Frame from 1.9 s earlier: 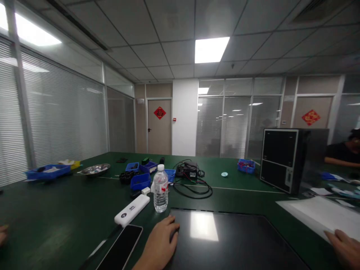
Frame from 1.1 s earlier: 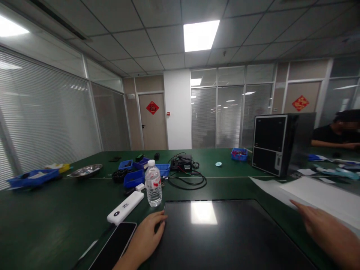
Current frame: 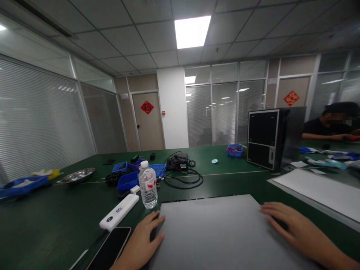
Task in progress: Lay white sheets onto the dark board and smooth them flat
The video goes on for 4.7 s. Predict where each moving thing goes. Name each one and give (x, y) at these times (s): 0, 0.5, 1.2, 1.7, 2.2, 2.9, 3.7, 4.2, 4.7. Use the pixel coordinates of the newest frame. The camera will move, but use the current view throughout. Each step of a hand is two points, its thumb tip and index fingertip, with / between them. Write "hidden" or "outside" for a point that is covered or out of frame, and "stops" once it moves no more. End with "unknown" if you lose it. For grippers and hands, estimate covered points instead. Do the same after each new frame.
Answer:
opaque white sheet: (323, 194) (329, 201) (336, 209) (232, 228) (215, 233) (219, 236) stops
translucent white sheet: hidden hidden (355, 200) (355, 200) (355, 200) (355, 211) outside outside (274, 234)

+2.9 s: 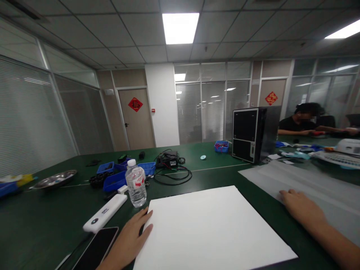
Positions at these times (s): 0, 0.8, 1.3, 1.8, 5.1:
translucent white sheet: (307, 191) (313, 194) (310, 196) (245, 216) (206, 220)
translucent white sheet: hidden hidden hidden (314, 182) (292, 194)
right hand: (283, 198)/(282, 198) (277, 198)/(281, 198) (271, 196)/(275, 193) (247, 215)/(239, 203) (277, 197)/(283, 193)

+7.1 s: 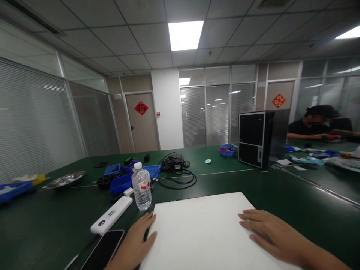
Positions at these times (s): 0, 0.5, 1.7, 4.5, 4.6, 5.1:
dark rectangular board: hidden hidden (226, 242) (217, 234) stops
translucent white sheet: (205, 230) (206, 230) (212, 219) (348, 206) (348, 206) (327, 204)
left hand: (153, 232)/(156, 216) (154, 232)/(156, 216) (157, 230)/(164, 216) (161, 233)/(160, 219) (160, 235)/(160, 217) (162, 231)/(161, 219)
right hand: (255, 239)/(241, 224) (252, 218)/(248, 205) unknown

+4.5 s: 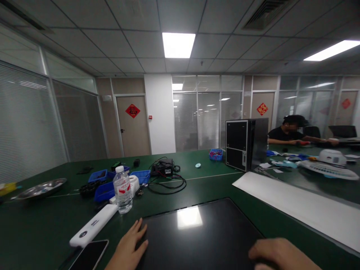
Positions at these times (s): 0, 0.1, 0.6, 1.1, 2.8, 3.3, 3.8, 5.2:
translucent white sheet: hidden hidden hidden (283, 193) hidden (235, 219) (215, 225) (196, 227)
translucent white sheet: (304, 202) (304, 202) (292, 202) (244, 226) (161, 229) (161, 229) (161, 229) hidden
left hand: (147, 239)/(148, 225) (147, 241)/(147, 223) (149, 236)/(149, 225) (157, 236)/(150, 217) (152, 239)/(153, 223) (150, 239)/(151, 219) (150, 236)/(150, 220) (147, 238)/(151, 219)
right hand: (259, 262)/(248, 257) (255, 221)/(249, 217) (275, 204)/(271, 201) (228, 244)/(221, 235) unknown

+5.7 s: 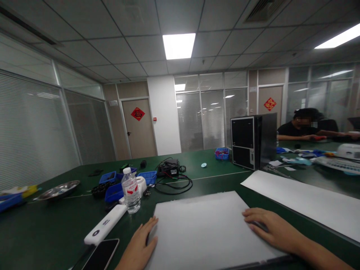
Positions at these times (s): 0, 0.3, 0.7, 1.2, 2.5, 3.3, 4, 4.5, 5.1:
translucent white sheet: hidden hidden hidden (307, 203) (307, 203) (307, 203) (307, 203) (313, 205) (304, 210)
opaque white sheet: (307, 198) (307, 198) (308, 200) (304, 211) (204, 227) (202, 226) (203, 228) stops
right hand: (252, 227)/(244, 221) (251, 228)/(244, 221) (279, 204)/(282, 199) (263, 208)/(260, 207) (243, 228)/(240, 225) (242, 228)/(240, 226) unknown

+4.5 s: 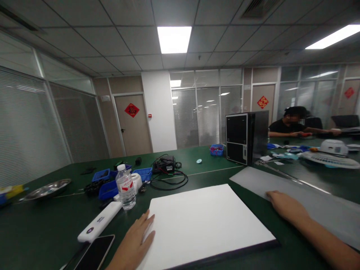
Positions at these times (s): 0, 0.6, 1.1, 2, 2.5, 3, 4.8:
translucent white sheet: (298, 195) (290, 200) (270, 203) (221, 212) (205, 216) (193, 218) (199, 214)
right hand: (271, 198)/(266, 195) (261, 198)/(256, 191) unknown

